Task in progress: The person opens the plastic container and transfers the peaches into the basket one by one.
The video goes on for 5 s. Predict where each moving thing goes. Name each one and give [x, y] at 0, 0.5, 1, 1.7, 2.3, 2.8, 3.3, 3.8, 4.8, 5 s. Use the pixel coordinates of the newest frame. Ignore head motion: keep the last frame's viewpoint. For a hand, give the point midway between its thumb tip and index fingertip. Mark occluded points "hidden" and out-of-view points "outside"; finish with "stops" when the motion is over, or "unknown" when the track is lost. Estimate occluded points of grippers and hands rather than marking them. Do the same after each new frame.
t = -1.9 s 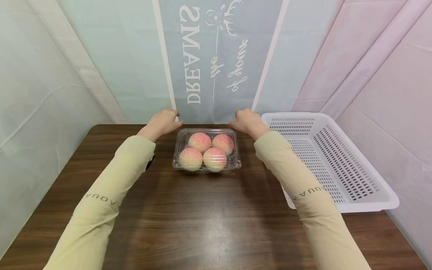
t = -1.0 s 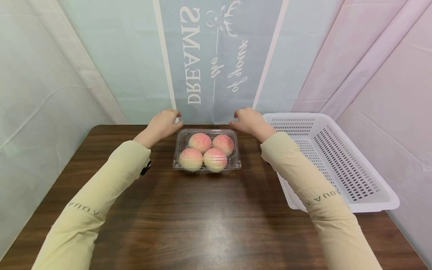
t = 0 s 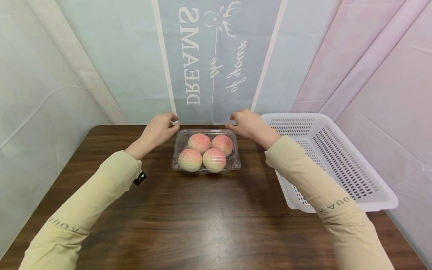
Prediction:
left hand: [180, 122] [178, 125] [175, 131] [172, 138] [170, 143] [170, 147] [171, 151] [172, 153] [175, 155] [175, 156]
right hand: [232, 123] [231, 128] [228, 132] [226, 136] [221, 140] [217, 144] [210, 148] [201, 151] [191, 159] [188, 160]

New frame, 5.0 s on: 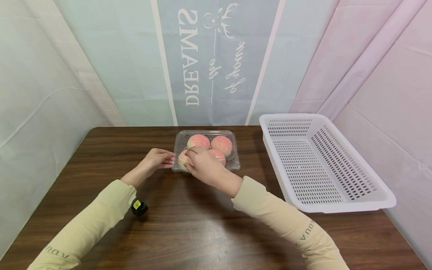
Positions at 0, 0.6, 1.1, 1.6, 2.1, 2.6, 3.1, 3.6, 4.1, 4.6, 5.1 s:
left hand: [174, 157] [175, 158] [175, 159] [175, 159] [175, 161] [175, 163] stops
right hand: [187, 160] [181, 164] [180, 168] [179, 169] [182, 165] [181, 165] [180, 165] [180, 164] stops

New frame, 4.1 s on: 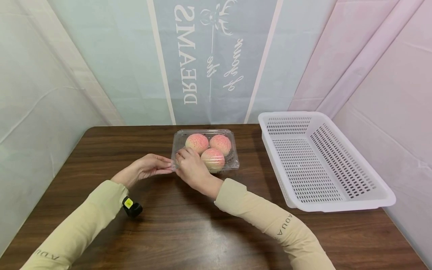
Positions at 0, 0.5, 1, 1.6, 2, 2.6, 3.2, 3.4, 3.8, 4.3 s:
right hand: [177, 164] [178, 162] [179, 161] [180, 162] [179, 161] [179, 159] [179, 162] [180, 163] [182, 162] [188, 159]

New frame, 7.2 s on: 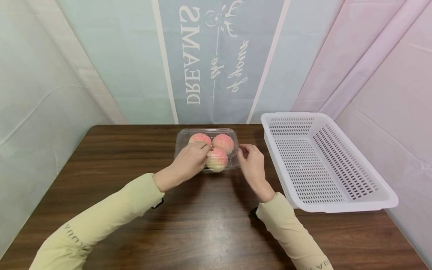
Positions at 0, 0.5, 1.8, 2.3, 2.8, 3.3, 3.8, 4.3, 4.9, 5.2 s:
left hand: [211, 153] [219, 154] [233, 158] [235, 158] [235, 158] [237, 157] [236, 157] [237, 157] [241, 158] [239, 160]
right hand: [243, 148] [248, 150] [245, 158] [246, 161] [245, 162] stops

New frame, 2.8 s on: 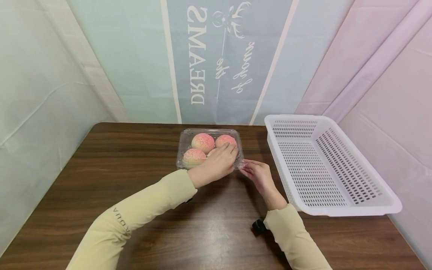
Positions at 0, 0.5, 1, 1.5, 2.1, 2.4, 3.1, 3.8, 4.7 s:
left hand: [239, 159] [240, 158] [239, 158] [240, 158] [244, 159] [242, 161] [242, 162] [243, 156] [226, 158]

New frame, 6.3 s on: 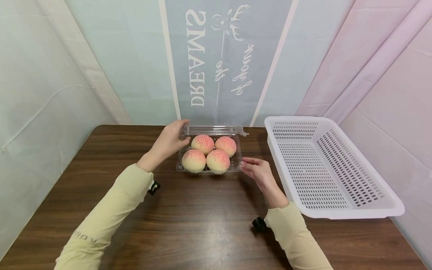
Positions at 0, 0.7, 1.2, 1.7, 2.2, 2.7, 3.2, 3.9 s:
left hand: [191, 129] [185, 121] [182, 122] [181, 127] [180, 131] [179, 135] [179, 138] [181, 141]
right hand: [246, 164] [246, 163] [246, 163] [246, 163] [246, 161] [245, 157] [236, 155] [229, 154]

